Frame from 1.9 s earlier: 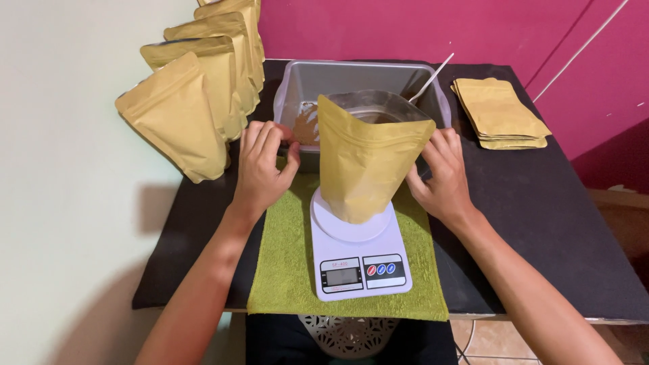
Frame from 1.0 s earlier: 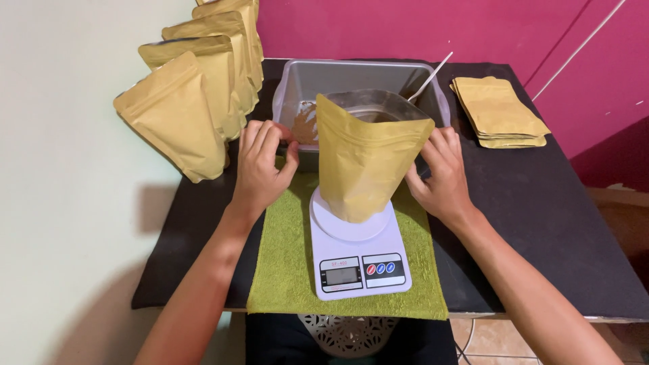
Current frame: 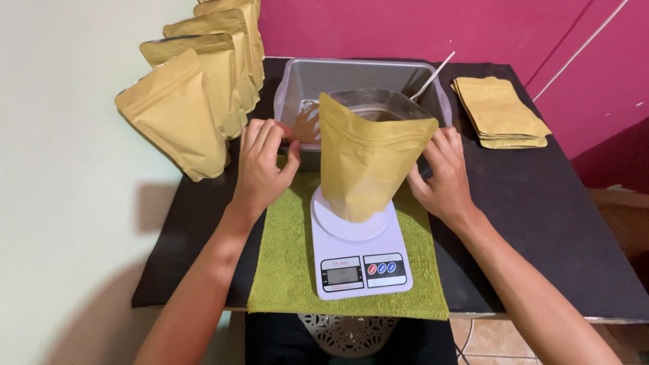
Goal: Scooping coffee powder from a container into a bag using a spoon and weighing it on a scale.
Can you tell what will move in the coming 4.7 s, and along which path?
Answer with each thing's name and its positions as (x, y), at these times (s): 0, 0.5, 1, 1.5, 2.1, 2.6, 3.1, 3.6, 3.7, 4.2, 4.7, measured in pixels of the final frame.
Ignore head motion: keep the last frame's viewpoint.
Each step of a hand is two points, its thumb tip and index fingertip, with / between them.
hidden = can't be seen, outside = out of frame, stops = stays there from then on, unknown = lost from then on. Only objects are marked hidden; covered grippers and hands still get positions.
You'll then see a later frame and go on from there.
open kraft paper pouch: (369, 156) (369, 156) (369, 156) (369, 156) (369, 156) (369, 156) (369, 156) (335, 154) (305, 151) (300, 139) (289, 143)
left hand: (297, 141)/(290, 145) (295, 142)/(290, 145) (297, 141)/(290, 145) (296, 142)/(290, 144) (296, 141)/(290, 144) (297, 142)/(291, 145) (295, 156)/(293, 149) (291, 149)/(294, 147) (267, 132)/(277, 131) (258, 129)/(257, 113) (316, 157)/(266, 95)
right hand: (410, 152)/(403, 145) (410, 153)/(403, 143) (411, 153)/(402, 140) (410, 153)/(404, 145) (408, 152)/(404, 147) (409, 151)/(403, 147) (428, 169)/(412, 154) (361, 194)/(364, 194) (347, 213)/(335, 201) (409, 104)/(413, 80) (440, 79)/(436, 72)

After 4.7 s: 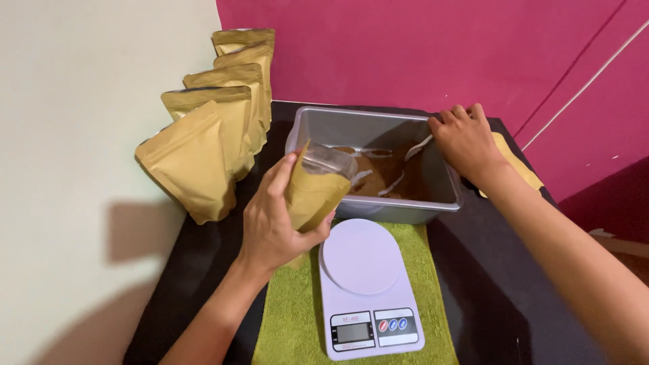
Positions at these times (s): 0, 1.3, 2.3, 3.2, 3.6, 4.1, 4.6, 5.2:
white plastic spoon: (426, 140) (367, 178) (382, 142) (376, 146) (378, 137) (372, 137) (382, 135) (379, 148)
right hand: (441, 134)/(437, 127) (365, 177)/(355, 165) (383, 144)/(375, 133) (385, 143)/(380, 137) (393, 135)/(387, 118) (393, 131)/(383, 131) (410, 138)/(386, 132) (402, 141)/(384, 126)

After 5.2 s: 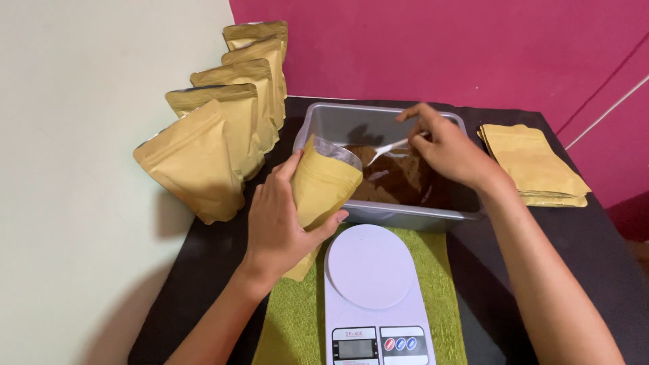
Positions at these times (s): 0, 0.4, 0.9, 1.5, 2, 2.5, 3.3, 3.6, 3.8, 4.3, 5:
white plastic spoon: (390, 147) (394, 138) (400, 124) (373, 124) (368, 175) (384, 161) (392, 143) (398, 137) (402, 132) (370, 140) (438, 137)
right hand: (417, 139)/(397, 123) (420, 126)/(401, 136) (431, 113)/(412, 110) (421, 113)/(395, 114) (390, 176)/(360, 187) (411, 144)/(389, 145) (416, 130)/(400, 138) (423, 124)/(408, 128) (428, 120)/(414, 119) (408, 126)/(375, 120) (477, 139)/(444, 129)

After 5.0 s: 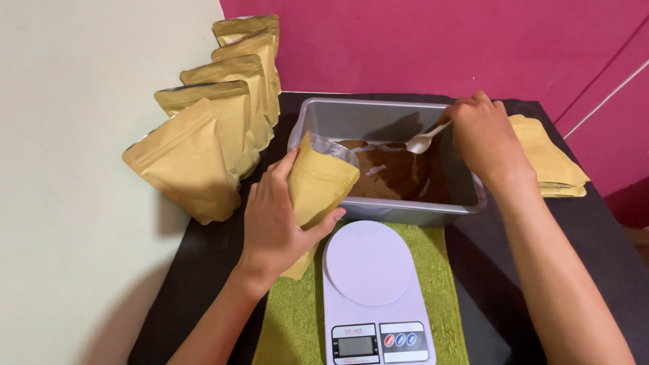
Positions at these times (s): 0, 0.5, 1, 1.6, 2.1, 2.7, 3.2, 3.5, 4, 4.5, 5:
open kraft paper pouch: (316, 199) (316, 200) (316, 200) (316, 200) (317, 199) (316, 199) (312, 201) (303, 203) (377, 221) (394, 232) (393, 224)
white plastic spoon: (436, 131) (380, 183) (398, 135) (395, 135) (402, 115) (354, 144) (441, 133) (440, 147) (438, 151) (453, 148) (453, 148)
left hand: (342, 214)/(293, 152) (341, 215)/(293, 153) (341, 215)/(292, 154) (341, 216)/(292, 154) (342, 216)/(293, 156) (342, 215)/(292, 155) (339, 212)/(289, 153) (328, 211)/(269, 151) (417, 247)/(322, 165) (385, 271)/(380, 204) (367, 259)/(352, 226)
right hand: (476, 132)/(442, 123) (404, 174)/(358, 163) (434, 125)/(406, 129) (426, 126)/(403, 117) (441, 100)/(419, 90) (387, 142)/(366, 135) (487, 117)/(460, 122) (461, 133)/(450, 135) (455, 138)/(447, 122) (499, 113)/(491, 95) (466, 199)/(446, 173)

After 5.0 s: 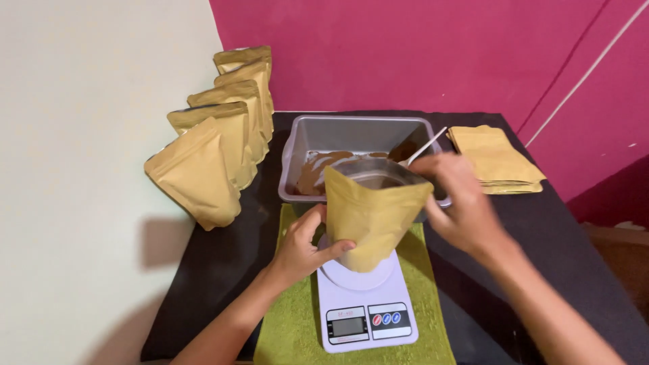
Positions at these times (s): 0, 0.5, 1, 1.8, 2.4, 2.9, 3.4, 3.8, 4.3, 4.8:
open kraft paper pouch: (371, 215) (362, 214) (353, 221) stops
left hand: (351, 247)/(338, 221) (363, 253)/(338, 200) (317, 229)/(324, 194) (303, 205)/(300, 202) (323, 222)/(323, 201) (316, 214)/(317, 194) (320, 225)/(323, 204) (315, 221)/(313, 195) (323, 226)/(323, 203) (322, 228)/(324, 202)
right hand: (429, 191)/(409, 169) (400, 225)/(395, 225) (384, 236)/(381, 234) (398, 222)/(392, 216) (387, 215)/(384, 200) (383, 219)/(378, 201) (383, 220)/(380, 199) (385, 220)/(380, 200) (382, 225)/(374, 202) (382, 223)/(379, 196)

